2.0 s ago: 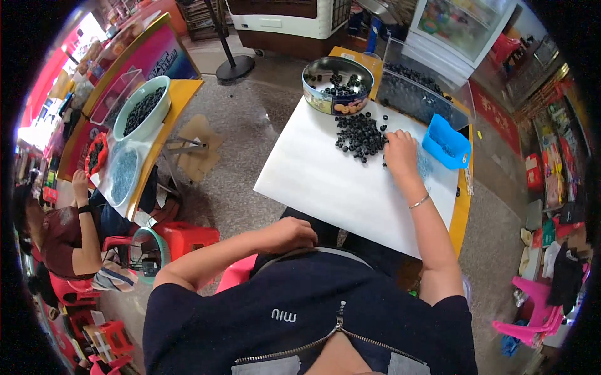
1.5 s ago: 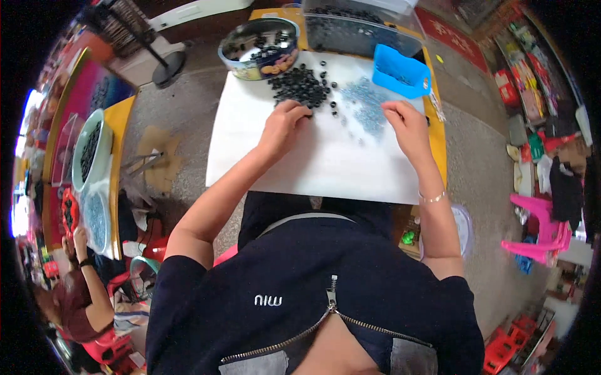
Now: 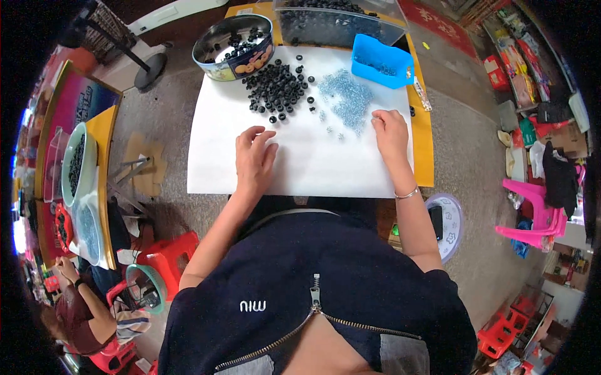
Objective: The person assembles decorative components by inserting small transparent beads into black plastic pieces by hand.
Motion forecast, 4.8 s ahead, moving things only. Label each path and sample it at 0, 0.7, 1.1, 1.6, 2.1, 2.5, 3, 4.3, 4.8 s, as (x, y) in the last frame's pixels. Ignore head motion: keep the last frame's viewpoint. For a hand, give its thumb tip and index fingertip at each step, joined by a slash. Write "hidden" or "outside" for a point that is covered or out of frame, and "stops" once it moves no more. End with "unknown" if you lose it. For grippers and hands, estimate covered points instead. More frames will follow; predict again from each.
black plastic ring: (311, 99) (311, 99) (306, 110) (300, 123) (294, 136) (299, 135) (297, 130) (299, 137) (300, 137)
left hand: (273, 146)/(272, 134) (291, 129)/(291, 120) (308, 95)/(311, 93) (307, 101)/(308, 99) (291, 137)/(297, 132) (294, 134)/(299, 130) (292, 127)/(297, 125) (296, 138)/(299, 133) (297, 138)/(300, 133)
right hand: (376, 120)/(378, 115) (378, 119)/(378, 115) (374, 122)/(374, 118) (338, 119)/(337, 116) (327, 113)/(328, 110) (336, 114)/(338, 112) (341, 110)/(341, 109) (343, 103)/(343, 102) (347, 118)/(347, 116)

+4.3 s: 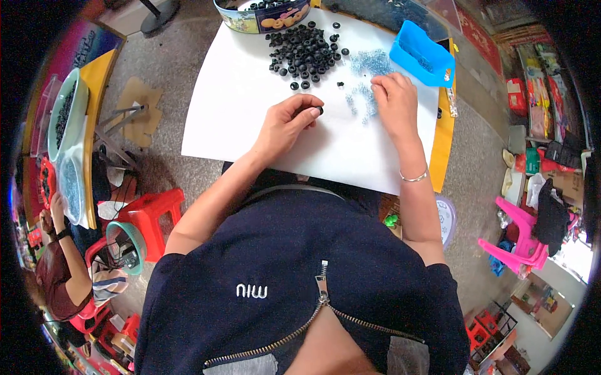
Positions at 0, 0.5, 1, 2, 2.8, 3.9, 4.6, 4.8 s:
black plastic ring: (319, 111) (321, 111) (321, 112) (336, 110) (332, 112) (319, 101) (320, 112) (318, 116)
small black plastic plug: (340, 83) (340, 83) (340, 83) (340, 83) (340, 83) (321, 96) hidden hidden
left hand: (317, 111)/(321, 107) (318, 112)/(322, 107) (318, 112)/(322, 107) (328, 106)/(339, 104) (327, 111)/(336, 106) (310, 102)/(321, 97) (316, 115)/(322, 111) (314, 118)/(322, 118)
right hand: (375, 86)/(375, 84) (375, 102)/(375, 100) (373, 103)/(374, 99) (342, 112)/(344, 108) (338, 114)/(341, 109) (326, 98)/(321, 95) (330, 118)/(331, 113) (326, 121)/(326, 115)

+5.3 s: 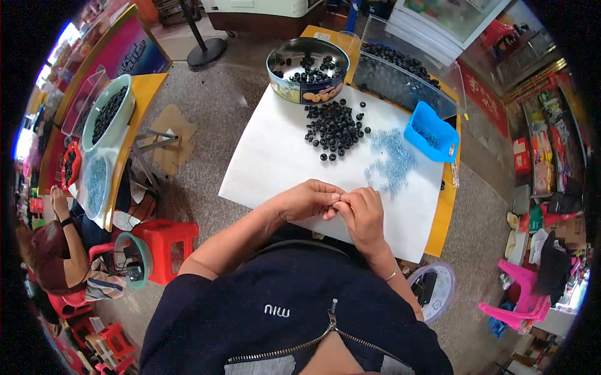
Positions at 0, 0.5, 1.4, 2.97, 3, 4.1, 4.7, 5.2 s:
black plastic ring: (323, 157) (323, 157) (323, 157) (332, 179) (332, 179) (341, 181) (340, 186) (337, 205)
left hand: (339, 192)/(348, 202) (339, 185)/(347, 192) (335, 138)/(334, 134) (327, 174)/(336, 173) (327, 174)/(335, 173) (333, 176)/(345, 173) (335, 184)/(344, 181) (335, 203)/(342, 205)
right hand: (340, 203)/(345, 199) (350, 197)/(351, 192) (374, 201)/(375, 197) (386, 157)/(387, 156) (384, 157)/(386, 156) (355, 184)/(354, 177) (349, 189)/(349, 184) (339, 208)/(342, 198)

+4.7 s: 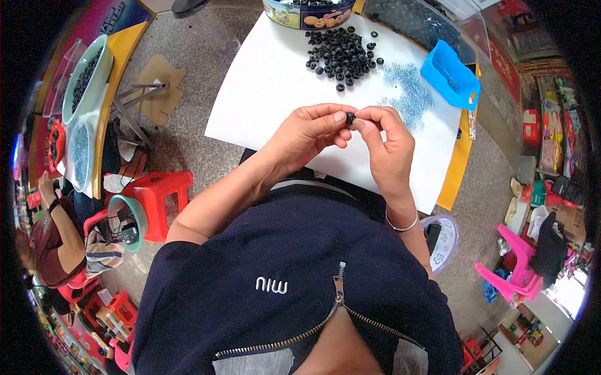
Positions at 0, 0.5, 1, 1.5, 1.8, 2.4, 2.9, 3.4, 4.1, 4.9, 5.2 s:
black plastic ring: (349, 118) (345, 141) (335, 104) (337, 106) (337, 105) (338, 106) (340, 99) (343, 106) (347, 111) (350, 116) (351, 117)
left hand: (343, 115)/(354, 113) (342, 138)/(350, 141) (329, 101)/(340, 101) (332, 104)/(342, 102) (332, 104)/(341, 103) (332, 104)/(342, 103) (333, 97)/(343, 95) (337, 102)/(347, 101) (343, 109)/(350, 107) (347, 129)/(353, 139) (348, 116)/(354, 125)
right hand: (360, 122)/(360, 116) (347, 144)/(351, 134) (380, 71)/(380, 66) (368, 59)/(362, 50) (380, 61)/(378, 52) (365, 77)/(361, 69) (351, 105)/(344, 94) (357, 110)/(353, 100) (356, 117)/(358, 111) (345, 137)/(350, 132) (353, 124)/(354, 117)

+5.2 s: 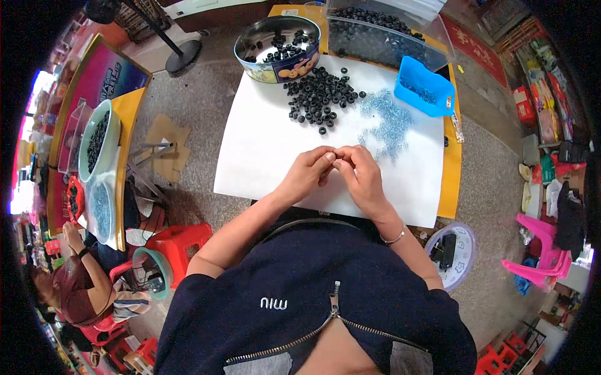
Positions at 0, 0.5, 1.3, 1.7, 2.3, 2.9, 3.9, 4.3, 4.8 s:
black plastic ring: (301, 118) (301, 118) (301, 118) (301, 118) (301, 118) (304, 116) (321, 167) (315, 159) (314, 159)
left hand: (334, 155)/(342, 161) (325, 153)/(336, 159) (322, 143)/(340, 153) (323, 140)/(341, 149) (367, 4)/outside (299, 118)/(301, 112) (318, 163)/(327, 160) (312, 158)/(321, 151) (311, 156)/(319, 150)
right hand: (339, 161)/(339, 155) (337, 165)/(334, 157) (357, 144)/(329, 138) (355, 143)/(339, 132) (356, 171)/(349, 169) (342, 179)/(338, 177) (332, 169)/(332, 163) (388, 135)/(386, 131) (356, 105)/(358, 102)

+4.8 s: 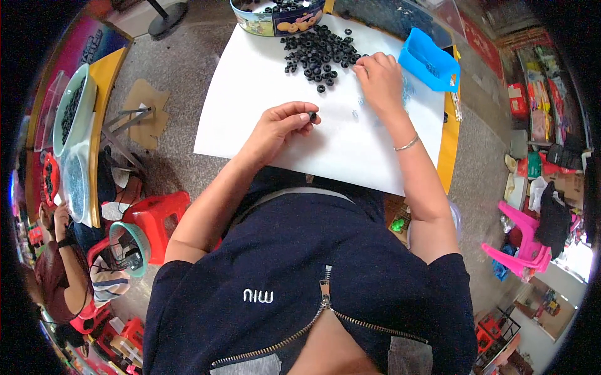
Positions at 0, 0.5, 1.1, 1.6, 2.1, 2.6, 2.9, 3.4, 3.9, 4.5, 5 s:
black plastic ring: (313, 116) (307, 106) (318, 134) (309, 115) (307, 114) (311, 112) (315, 114) (319, 118) stops
small black plastic plug: hidden hidden hidden hidden (319, 73) (329, 106) (332, 108) (325, 117) hidden hidden hidden
left hand: (306, 115)/(316, 109) (303, 106)/(314, 100) (315, 135)/(325, 133) (305, 114)/(316, 109) (304, 114)/(317, 108) (305, 111)/(317, 105) (310, 113)/(321, 107) (314, 115)/(324, 111) (317, 121)/(324, 117) (320, 131)/(331, 136) (310, 115)/(328, 121)
right hand: (358, 67)/(360, 65) (326, 105)/(322, 101) (322, 135)/(326, 131) (322, 81)/(323, 76) (322, 76)/(322, 74) (334, 111)/(327, 101) (335, 111)/(331, 103) (331, 119)/(329, 111) (327, 127)/(329, 119) (325, 142)/(329, 136) (343, 120)/(341, 118)

